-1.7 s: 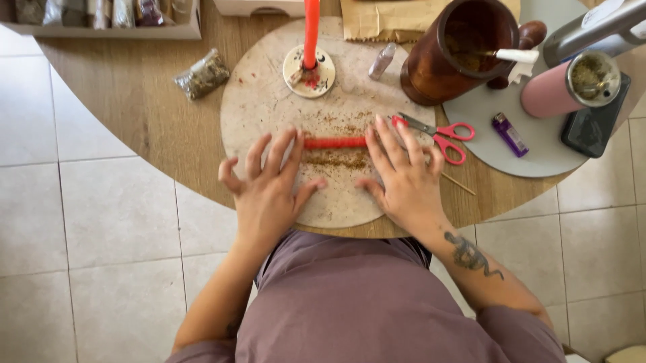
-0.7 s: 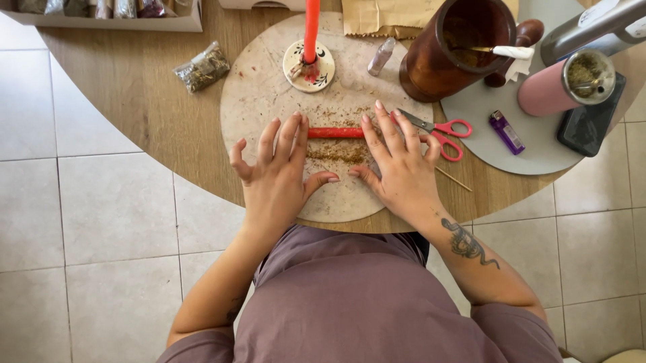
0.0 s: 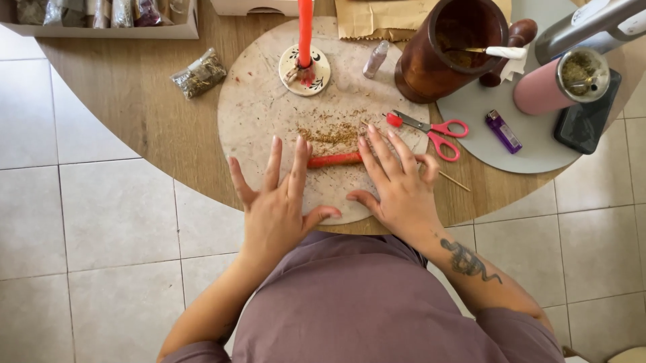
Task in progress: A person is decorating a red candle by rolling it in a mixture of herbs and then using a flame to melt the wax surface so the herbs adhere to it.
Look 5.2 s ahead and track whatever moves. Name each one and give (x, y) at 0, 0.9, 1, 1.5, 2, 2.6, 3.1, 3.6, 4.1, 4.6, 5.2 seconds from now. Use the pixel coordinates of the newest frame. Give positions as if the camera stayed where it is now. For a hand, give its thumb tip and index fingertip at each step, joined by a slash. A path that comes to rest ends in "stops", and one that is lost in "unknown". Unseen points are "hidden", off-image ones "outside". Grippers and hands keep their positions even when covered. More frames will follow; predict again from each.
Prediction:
red candle coated with herbs: (334, 159) (338, 166) (340, 169) (336, 154) (335, 143) (336, 138) (333, 145) (332, 143) (333, 149) (333, 145) (302, 97)
left hand: (345, 211)/(305, 142) (341, 213)/(310, 152) (341, 220)/(314, 161) (339, 220)/(305, 153) (346, 205)/(306, 127) (343, 194)/(304, 119) (307, 163)/(290, 133) (299, 149)/(296, 144) (304, 153)/(298, 148) (303, 148)/(300, 141) (275, 115)/(267, 106)
right hand: (344, 192)/(361, 140) (349, 199)/(363, 149) (350, 206)/(365, 158) (357, 197)/(367, 151) (348, 186)/(364, 127) (347, 177)/(363, 123) (363, 179)/(378, 137) (360, 170)/(368, 140) (361, 150)/(366, 140) (360, 147)/(369, 134) (299, 179)/(298, 129)

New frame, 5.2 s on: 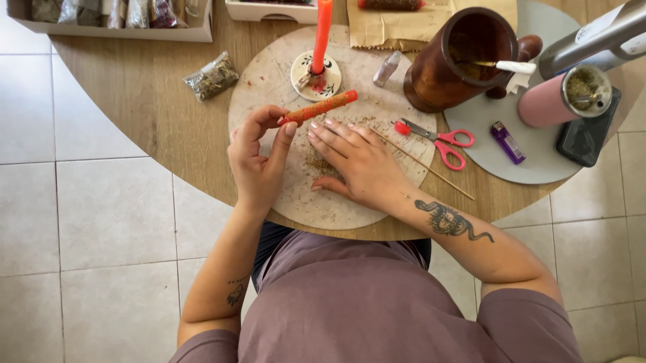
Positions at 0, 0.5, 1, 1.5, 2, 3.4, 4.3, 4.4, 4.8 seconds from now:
red candle coated with herbs: (319, 108) (319, 114) (316, 113) (308, 110) (308, 108) (331, 142) (322, 154) (323, 153) (335, 152)
left hand: (292, 124)/(285, 115) (293, 125)/(286, 116) (290, 124)/(284, 116) (279, 122)/(272, 113) (280, 120)/(273, 111) (307, 155)/(299, 142) (315, 155)/(309, 148) stops
right hand: (310, 187)/(310, 137) (328, 196)/(327, 139) (332, 166)/(339, 159) (351, 132)/(357, 128) (331, 206)/(329, 161) (351, 165)/(352, 162) (322, 147)/(325, 146) (326, 146)/(329, 145) (343, 146)/(345, 145)

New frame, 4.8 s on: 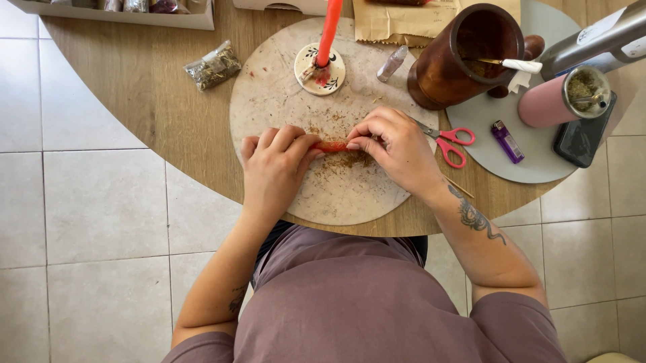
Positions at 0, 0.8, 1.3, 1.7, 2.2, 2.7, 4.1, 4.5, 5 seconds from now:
right hand: (349, 140)/(350, 139) (361, 137)/(362, 136) (366, 137)/(367, 136) (371, 138)/(374, 136) (381, 138)/(383, 137) (344, 142)/(346, 134) (368, 161)/(368, 155) (364, 161)/(365, 158) (338, 137)/(339, 136)

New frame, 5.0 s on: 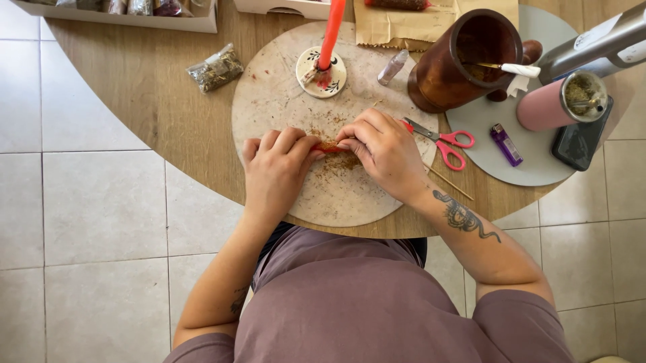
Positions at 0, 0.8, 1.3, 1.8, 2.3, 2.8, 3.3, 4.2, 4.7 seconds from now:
red candle coated with herbs: (335, 148) (336, 147) (328, 149) (348, 147) stops
right hand: (340, 138)/(341, 137) (341, 139)/(344, 137) (329, 140)/(331, 137) (372, 137)/(376, 135) (361, 139)/(361, 138) (373, 136)/(373, 136) (375, 169)/(371, 136) (346, 185)/(341, 141) (335, 188)/(327, 143)

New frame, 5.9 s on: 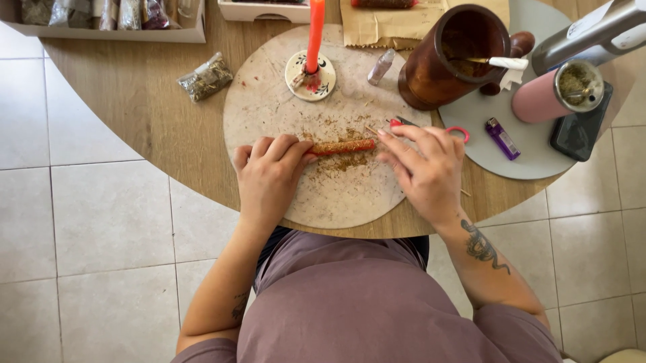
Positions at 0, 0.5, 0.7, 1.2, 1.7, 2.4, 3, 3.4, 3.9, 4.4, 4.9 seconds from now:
small red wax stub: (396, 124) (396, 124) (396, 124) (396, 124) (396, 124) (396, 124) (396, 124) (396, 124) (400, 123) (387, 164) (307, 157)
left hand: (313, 153)/(306, 148) (312, 152)/(306, 147) (312, 152)/(307, 147) (312, 153)/(307, 147) (312, 154)/(307, 147) (311, 153)/(306, 148) (312, 154)/(307, 147) (313, 156)/(309, 144) (315, 157)/(309, 144) (351, 180)/(345, 150) (321, 161)/(318, 141)
right hand: (377, 159)/(378, 138) (359, 162)/(358, 161) (359, 163)/(355, 159) (368, 148)/(372, 148) (365, 139)/(368, 139) (355, 139)/(356, 138) (369, 140)/(368, 142) (434, 142)/(430, 140) (402, 131)/(410, 122) (380, 166)/(395, 165) (451, 152)/(451, 141)

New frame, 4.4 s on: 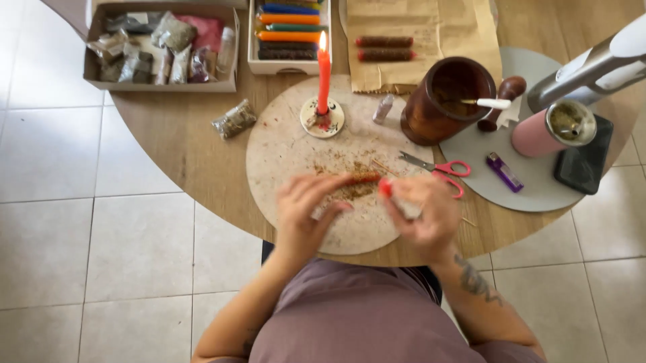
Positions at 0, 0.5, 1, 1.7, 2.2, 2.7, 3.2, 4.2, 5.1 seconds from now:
pink-handled scissors: (434, 168) (437, 165) (439, 170) (307, 158) (296, 144) (306, 140) (420, 165) (396, 174) (396, 174)
small red wax stub: (385, 188) (313, 180) (301, 171) (273, 153) (259, 134) (262, 136) (266, 138) (337, 56) (367, 81)
left hand: (351, 201)/(345, 174) (325, 184)/(322, 166) (310, 176)/(304, 158) (281, 160)/(273, 141) (269, 138)/(264, 121) (268, 143)/(272, 120) (276, 144)/(269, 133) (297, 169)/(288, 158) (303, 177)/(298, 177)
right hand: (378, 189)/(392, 189) (450, 180)/(449, 169) (460, 178)/(454, 163) (321, 173)/(307, 147) (316, 160)/(297, 140) (322, 156)/(318, 132) (437, 184)/(428, 168) (343, 64)/(347, 54) (370, 89)/(376, 82)

